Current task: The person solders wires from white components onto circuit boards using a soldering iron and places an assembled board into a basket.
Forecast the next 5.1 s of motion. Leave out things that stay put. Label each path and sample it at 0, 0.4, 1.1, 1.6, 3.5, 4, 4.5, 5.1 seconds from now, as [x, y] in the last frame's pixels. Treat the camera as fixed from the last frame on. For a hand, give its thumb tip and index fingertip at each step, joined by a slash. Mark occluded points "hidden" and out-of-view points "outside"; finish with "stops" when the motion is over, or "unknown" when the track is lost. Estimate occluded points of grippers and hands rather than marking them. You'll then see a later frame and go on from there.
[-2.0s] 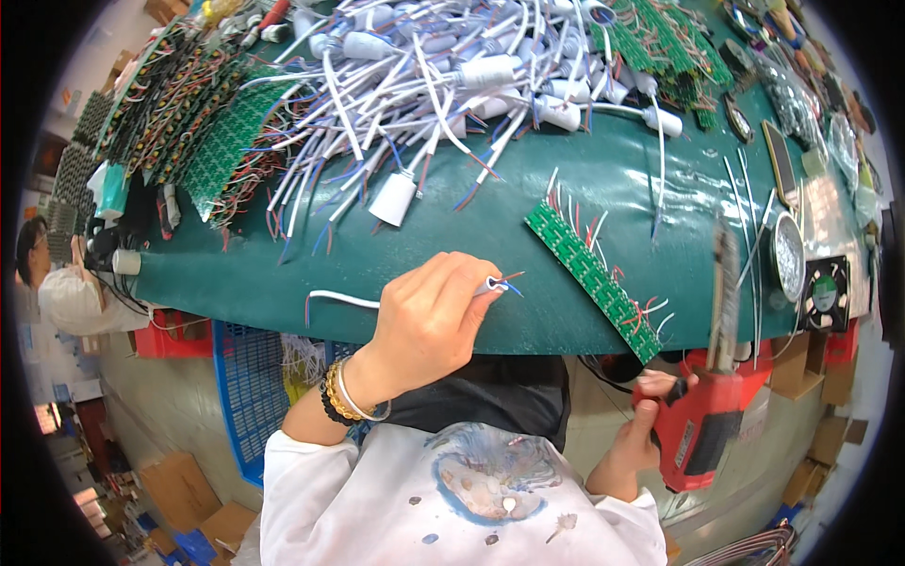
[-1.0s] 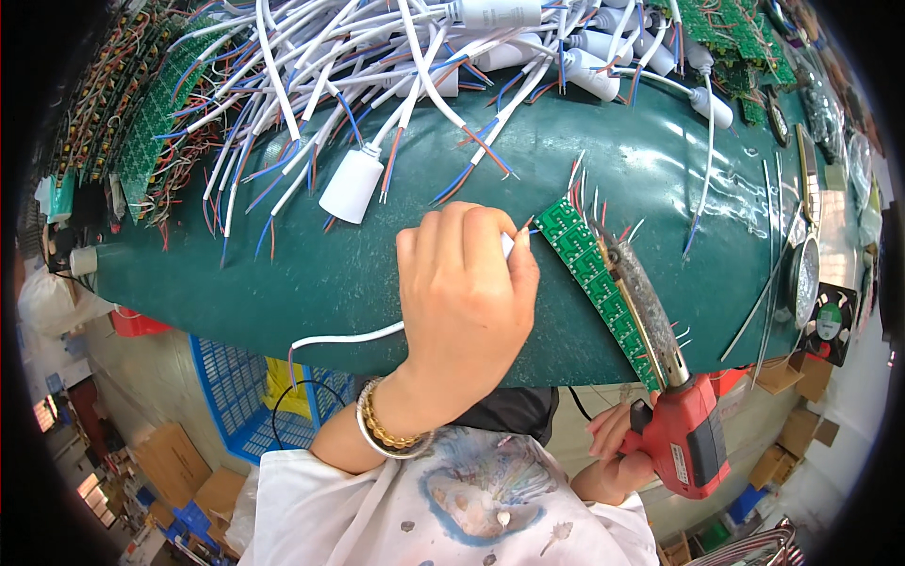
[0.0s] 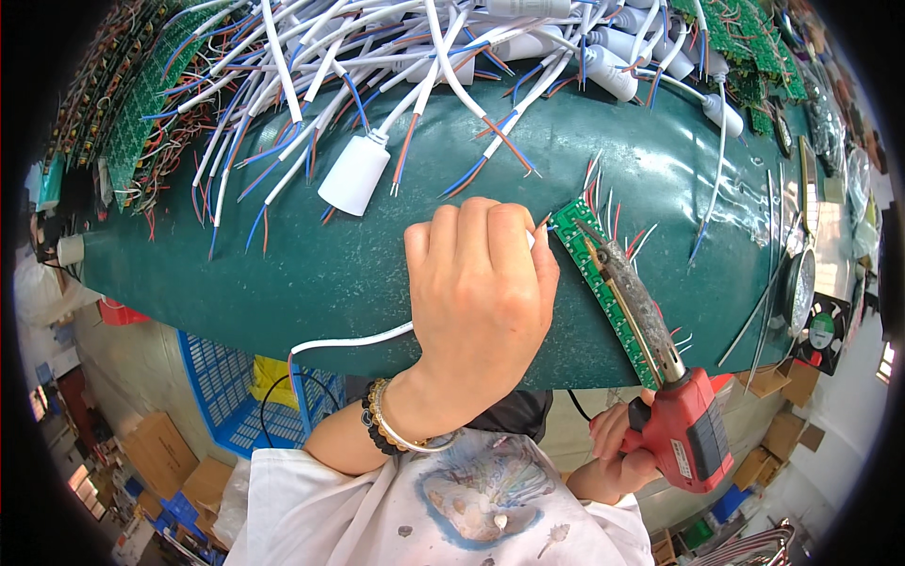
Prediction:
red soldering gun: [683, 405] [687, 400] [682, 394] [685, 392] [696, 396] [716, 399] [717, 382] [690, 387]
right hand: [627, 476]/[641, 389] [628, 472]/[653, 387] [635, 468]/[647, 388] [643, 469]/[642, 382] [652, 471]/[652, 377] [675, 469]/[678, 377] [681, 459]/[671, 360] [661, 459]/[661, 380]

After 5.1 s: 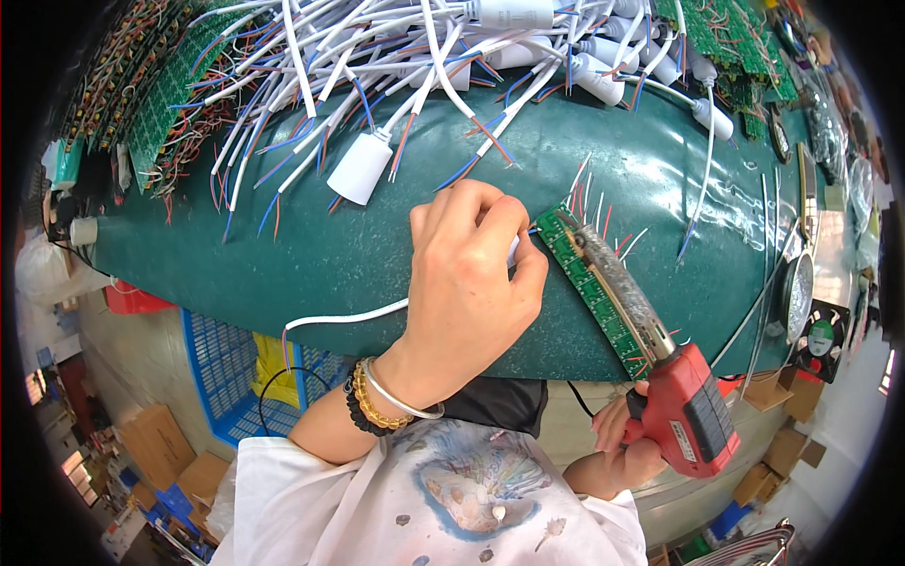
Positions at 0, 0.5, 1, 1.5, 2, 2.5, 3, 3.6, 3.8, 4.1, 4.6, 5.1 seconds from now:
red soldering gun: [680, 385] [663, 385] [666, 386] [670, 388] [674, 395] [675, 405] [676, 405] [694, 415] [721, 399] [715, 331] [715, 329] [655, 357]
white lamp socket with cable: [512, 250] [518, 250] [516, 250] [517, 249] [512, 250] [501, 251] [499, 249] [498, 246] [510, 250] [504, 244] [398, 278] [406, 269]
left hand: [515, 239]/[517, 232] [515, 241]/[521, 236] [517, 242]/[519, 236] [516, 243]/[520, 237] [514, 241]/[518, 236] [512, 236]/[511, 230] [515, 239]/[513, 230] [516, 229]/[509, 223] [532, 241]/[525, 238] [520, 237]/[515, 227] [516, 245]/[519, 242] [535, 252]/[536, 248]
right hand: [649, 456]/[651, 379] [625, 439]/[637, 388] [620, 453]/[639, 383] [623, 457]/[637, 389] [622, 458]/[644, 382] [624, 465]/[641, 385] [626, 469]/[643, 391] [648, 481]/[659, 388] [667, 459]/[669, 352] [670, 393]/[652, 302] [663, 397]/[657, 311] [632, 367]/[679, 353]

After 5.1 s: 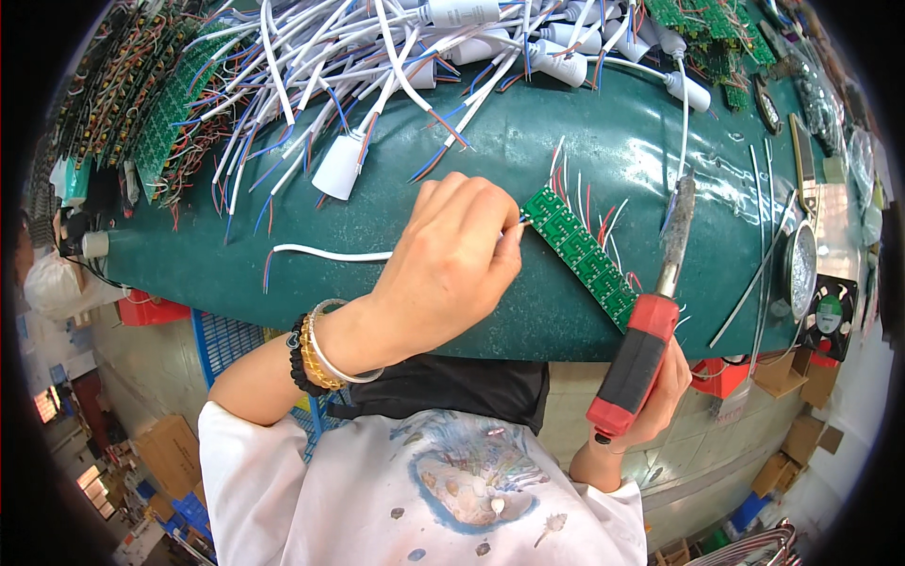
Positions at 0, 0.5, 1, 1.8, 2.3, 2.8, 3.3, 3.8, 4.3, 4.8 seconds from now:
red soldering gun: [645, 337] [665, 333] [717, 386] [665, 360] [670, 366] [666, 392] [697, 402] [704, 405] [709, 400] [712, 399]
white lamp socket with cable: [385, 256] [387, 261] [390, 262] [392, 264] [390, 264] [380, 264] [387, 260] [390, 257] [392, 255] [412, 245]
green circuit board strip: [584, 258] [603, 276] stops
left hand: [508, 234]/[506, 228] [500, 222]/[504, 209] [502, 219]/[505, 204] [501, 221]/[507, 204] [500, 221]/[504, 205] [492, 217]/[496, 206] [498, 210]/[500, 200] [502, 209]/[501, 201] [504, 210]/[503, 203] [523, 211]/[509, 194]
right hand: [623, 348]/[669, 331] [633, 345]/[667, 340] [646, 373]/[687, 348] [625, 435]/[633, 370] [620, 436]/[634, 364] [615, 447]/[617, 396] [653, 448]/[659, 375] [664, 445]/[668, 375] [669, 443]/[674, 374] [682, 418]/[684, 362]

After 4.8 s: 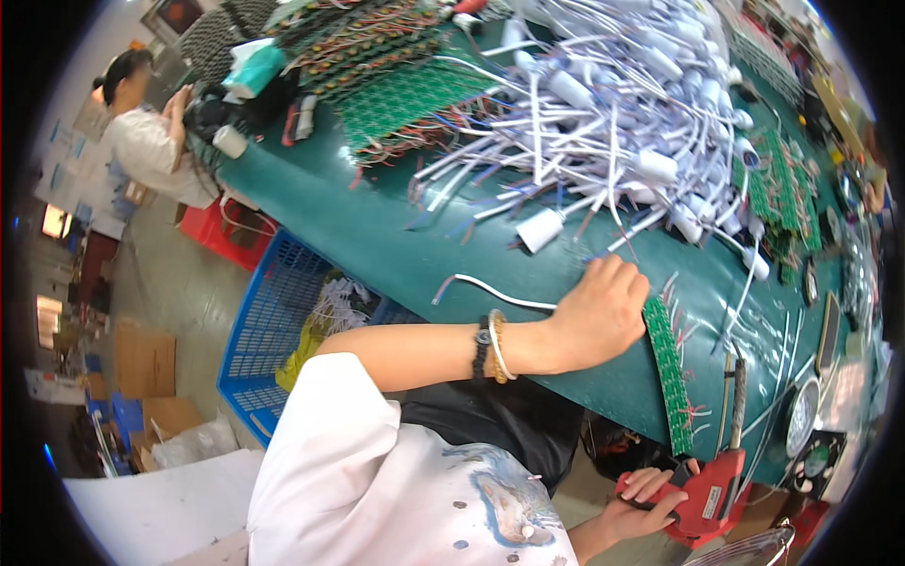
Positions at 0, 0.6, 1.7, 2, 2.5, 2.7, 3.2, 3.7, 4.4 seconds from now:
red soldering gun: [714, 485] [709, 490] [700, 476] [698, 487] [710, 505] [719, 505] [732, 498] [748, 489] [735, 509]
white lamp socket with cable: [547, 307] [551, 305] [534, 304] [614, 300] [608, 311] stops
left hand: [632, 312]/[630, 297] [631, 311]/[631, 298] [623, 307]/[625, 301] [625, 302]/[625, 294] [500, 259]/[491, 256] [463, 244]/[453, 241] [341, 182]/[329, 176] [344, 78]/[342, 70] [341, 66]/[343, 52]
right hand: [690, 494]/[698, 457] [681, 500]/[691, 463] [664, 491]/[679, 458] [662, 493]/[683, 471] [680, 496]/[700, 483] [689, 493]/[705, 482] [732, 454]/[755, 441] [742, 463]/[759, 455] [724, 476]/[739, 473]

